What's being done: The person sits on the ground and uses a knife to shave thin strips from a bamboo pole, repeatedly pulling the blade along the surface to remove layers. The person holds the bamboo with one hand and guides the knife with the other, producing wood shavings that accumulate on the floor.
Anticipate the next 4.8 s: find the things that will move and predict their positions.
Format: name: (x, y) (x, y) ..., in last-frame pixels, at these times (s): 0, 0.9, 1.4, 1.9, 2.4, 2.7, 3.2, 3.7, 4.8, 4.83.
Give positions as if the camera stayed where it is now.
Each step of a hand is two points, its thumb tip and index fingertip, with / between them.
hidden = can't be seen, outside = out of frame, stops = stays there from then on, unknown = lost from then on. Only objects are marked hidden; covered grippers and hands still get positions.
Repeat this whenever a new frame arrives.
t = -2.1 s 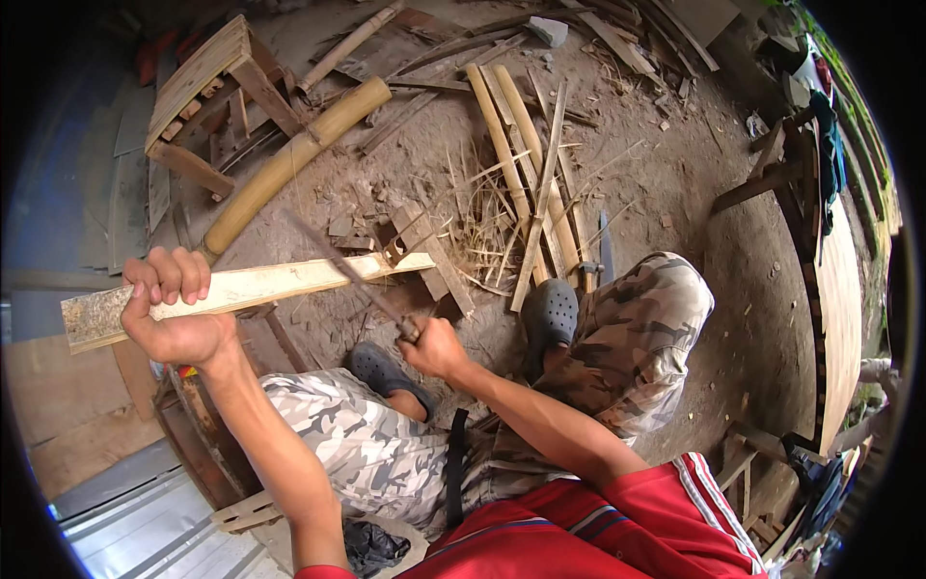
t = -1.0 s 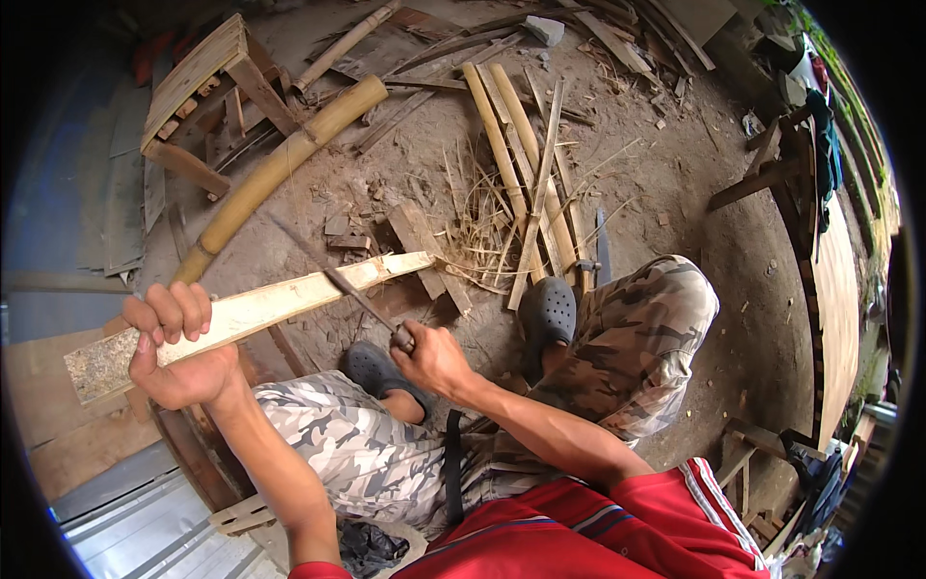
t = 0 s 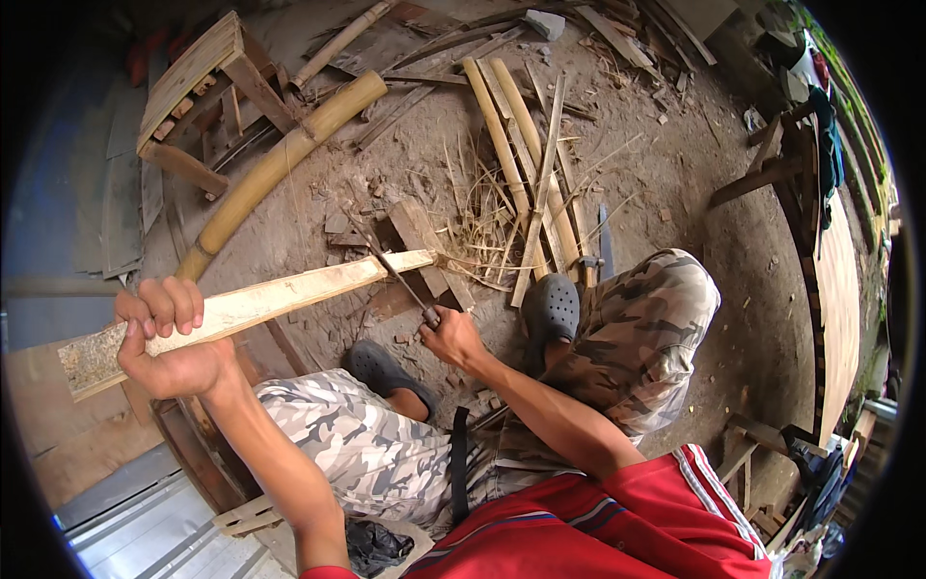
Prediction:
pale split bamboo slat: (256, 304) (233, 296) (230, 291) (227, 282) (221, 280) (232, 293) (243, 316) stops
long knife with wooden handle: (395, 275) (385, 263) (380, 233) (385, 228) (384, 241) (371, 220) (397, 264) (375, 250) (368, 236) (386, 267)
left hand: (129, 320)/(146, 330) (158, 275)/(170, 287) (156, 269)/(169, 279) (154, 237)/(167, 260) (157, 234)/(170, 252) (171, 254)/(180, 265) (184, 297)/(188, 304) (175, 319)/(177, 319) (175, 309)/(180, 314) (176, 308)/(180, 314)
right hand: (422, 329)/(432, 328) (412, 326)/(425, 329) (412, 315)/(424, 318) (418, 308)/(430, 310) (410, 326)/(424, 329) (405, 318)/(415, 314) (426, 330)/(438, 332) (415, 333)/(429, 334) stops

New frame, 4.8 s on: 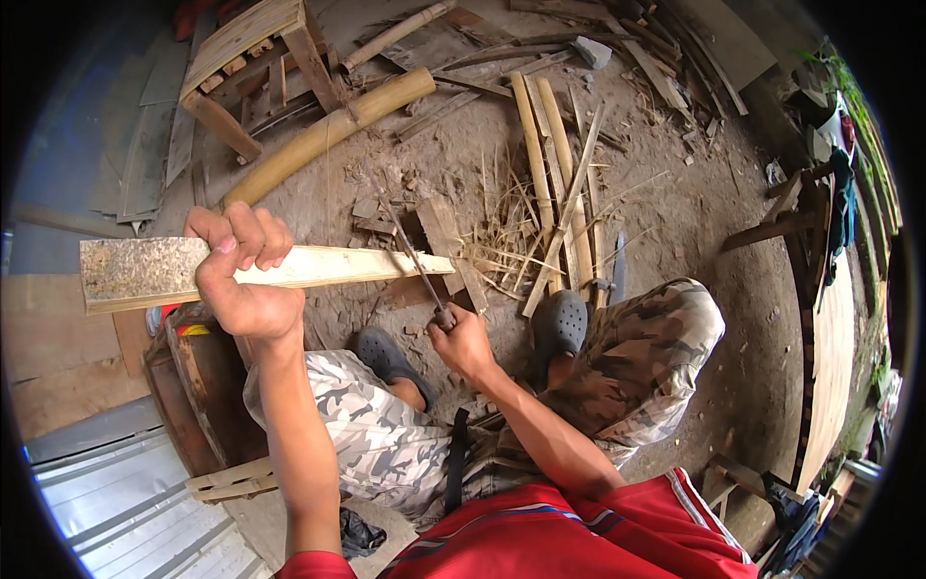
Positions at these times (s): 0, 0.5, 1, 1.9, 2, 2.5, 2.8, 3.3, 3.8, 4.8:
pale split bamboo slat: (294, 266) (280, 258) (302, 222) (307, 249) (313, 253) (311, 272) (308, 278) (312, 279) (298, 288) (310, 287)
long knife with wooden handle: (414, 256) (405, 243) (410, 247) (403, 258) (364, 265) (408, 261) (406, 266) (379, 274) (418, 277) (349, 273)
left hand: (223, 242)/(223, 251) (223, 220)/(225, 233) (243, 173)/(246, 191) (223, 200)/(228, 213) (220, 214)/(226, 226) (205, 266)/(211, 273) (208, 272)/(213, 278) (207, 274)/(213, 283) (213, 292)/(217, 298) (216, 288)/(220, 293)
right hand: (430, 326)/(441, 329) (436, 321)/(446, 322) (440, 316)/(444, 311) (439, 330)/(440, 323) (432, 334)/(436, 329) (432, 332)/(438, 333) (438, 327)/(443, 329) (433, 336)/(439, 336) (446, 343)/(456, 345) (428, 333)/(434, 335)

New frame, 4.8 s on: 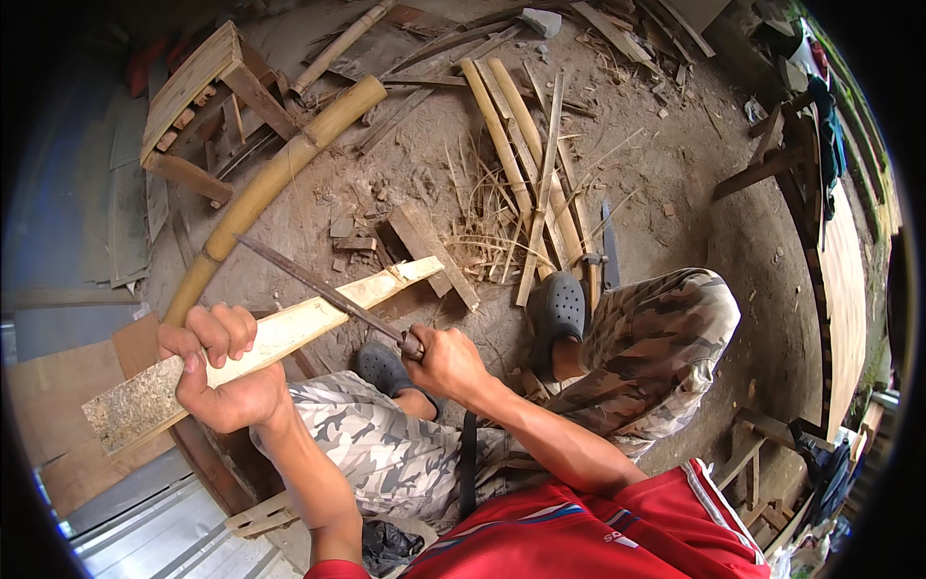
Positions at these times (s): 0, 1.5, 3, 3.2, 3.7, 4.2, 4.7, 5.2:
pale split bamboo slat: (278, 334) (286, 316) (291, 313) (297, 310) (299, 312) stops
long knife with wooden handle: (333, 297) (366, 297) (364, 294) (432, 273) (446, 276) (447, 278) (400, 289) (388, 286)
left hand: (191, 355)/(197, 356) (169, 339)/(182, 340) (163, 335)/(175, 341) (166, 334)/(177, 341) (165, 341)/(179, 347) (168, 343)/(180, 350) (164, 355)/(176, 358) (174, 356)/(179, 357)
right hand: (422, 343)/(428, 343) (434, 341)/(440, 334) (432, 346)/(439, 342) (458, 322)/(468, 324) (476, 328)/(481, 326) (486, 337)/(491, 337) (451, 344)/(455, 341) (434, 345)/(440, 342)

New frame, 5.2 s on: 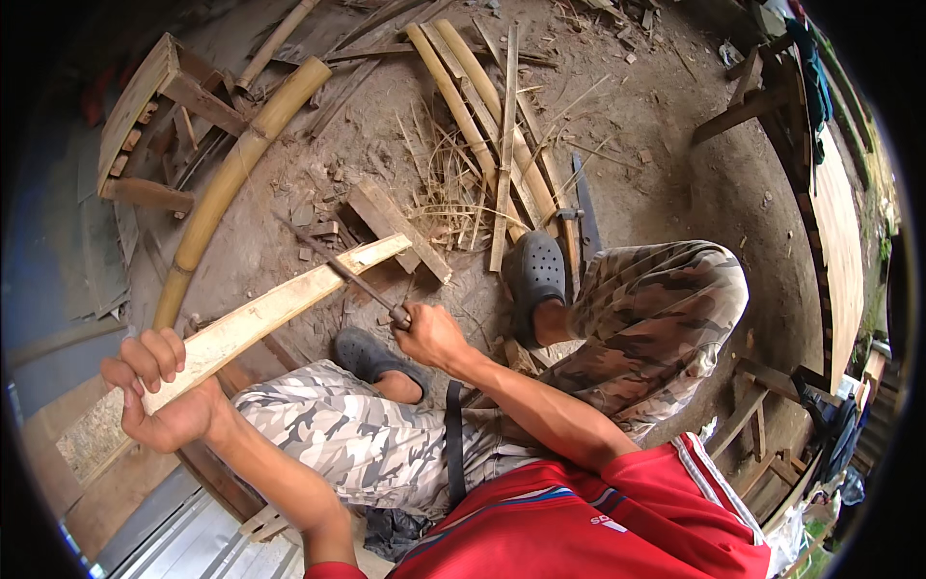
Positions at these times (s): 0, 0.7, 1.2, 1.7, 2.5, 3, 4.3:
pale split bamboo slat: (246, 324) (252, 332) (239, 334) (219, 338) (167, 341) (204, 340) (221, 335)
long knife with wooden handle: (347, 272) (359, 274) (352, 245) (365, 241) (352, 246) (362, 274) (374, 272)
left hand: (130, 391)/(137, 389) (141, 400)/(148, 397) (134, 387)/(146, 389) (131, 369)/(144, 371) (98, 321)/(114, 332) (116, 352)/(126, 358) (109, 381)/(124, 387)
right hand: (402, 327)/(409, 322) (409, 322)/(416, 318) (401, 313)/(411, 313) (405, 312)/(414, 311) (401, 324)/(413, 324) (397, 335)/(407, 333) (422, 326)/(428, 326)

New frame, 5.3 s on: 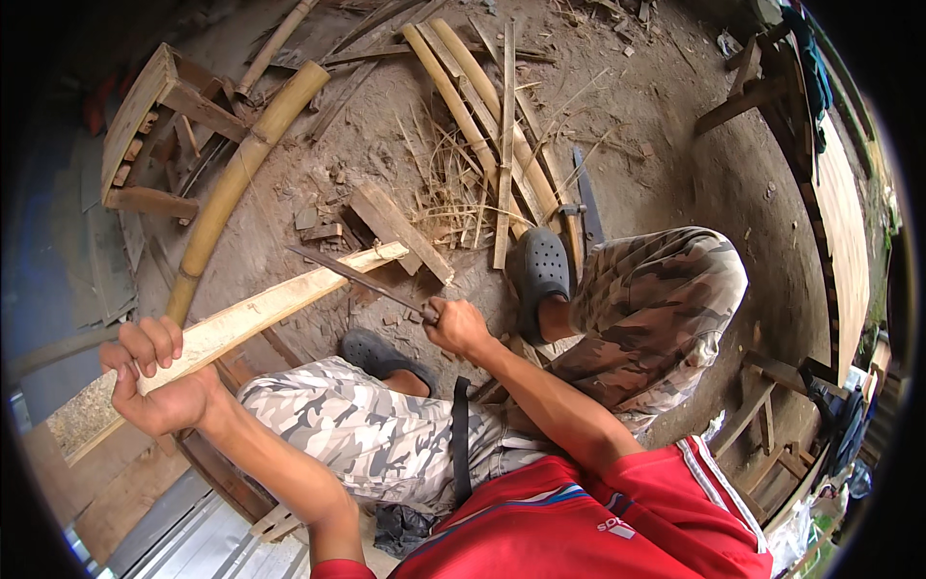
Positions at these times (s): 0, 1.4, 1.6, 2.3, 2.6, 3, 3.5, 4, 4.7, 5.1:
pale split bamboo slat: (239, 321) (254, 328) (257, 324) (252, 334) (249, 338) (254, 341) (248, 330) stops
long knife with wooden handle: (365, 281) (342, 282) (361, 273) (417, 256) (304, 290) (298, 306) (396, 258) (323, 290) (325, 293) (388, 259)
left hand: (122, 363)/(134, 370) (145, 402)/(150, 394) (147, 404)/(152, 396) (153, 413)/(155, 380) (131, 438)/(141, 353) (140, 446)/(154, 377) (121, 424)/(145, 358) (118, 417)/(148, 359) stops
right hand: (436, 318)/(442, 314) (409, 326)/(416, 322) (412, 327)/(421, 324) (443, 310)/(452, 311) (386, 335)/(398, 328) (393, 349)/(402, 338) (430, 316)/(435, 315) (402, 333)/(409, 326) (405, 332)/(413, 326) (424, 323)/(429, 321)

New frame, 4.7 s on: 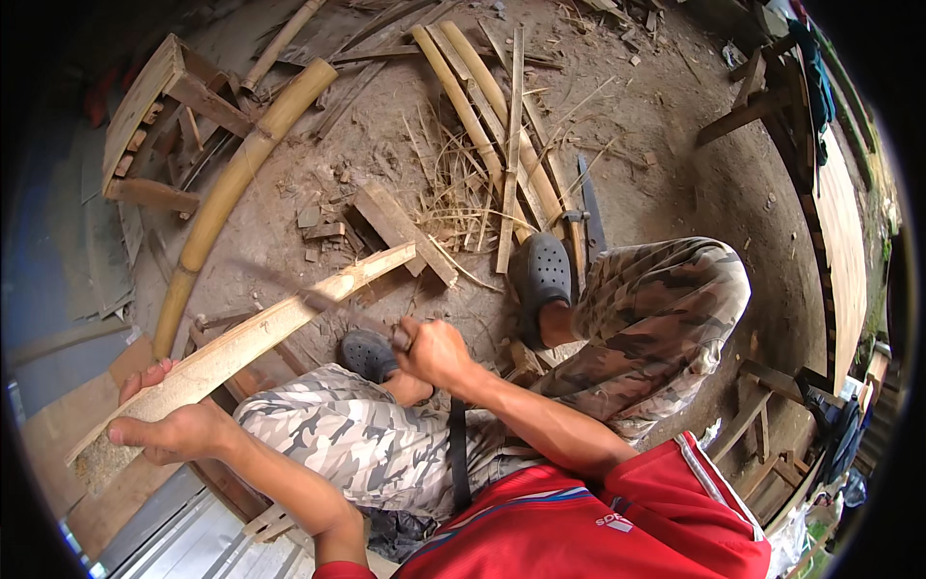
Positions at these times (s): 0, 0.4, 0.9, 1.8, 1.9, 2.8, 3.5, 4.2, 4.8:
pale split bamboo slat: (242, 342) (238, 339) (242, 337) (245, 349) (246, 353) (248, 362) (242, 345) (237, 328) (237, 339)
long knife with wooden handle: (321, 301) (386, 266) (333, 291) (385, 266) (319, 296) (297, 326) (350, 274) (388, 288) (393, 291)
left hand: (108, 435)/(135, 372) (108, 435)/(138, 372) (110, 432)/(135, 371) (126, 455)/(137, 388) (130, 463)/(137, 391) (133, 478)/(149, 402) (109, 445)/(130, 385) (108, 409)/(134, 372) (118, 427)/(140, 383)
right hand: (404, 342)/(412, 335) (422, 331)/(427, 330) (404, 340)/(414, 336) (426, 322)/(432, 324) (400, 345)/(405, 340) (408, 354)/(415, 346) (399, 330)/(415, 320) (405, 313)/(411, 329) (394, 313)/(403, 332)

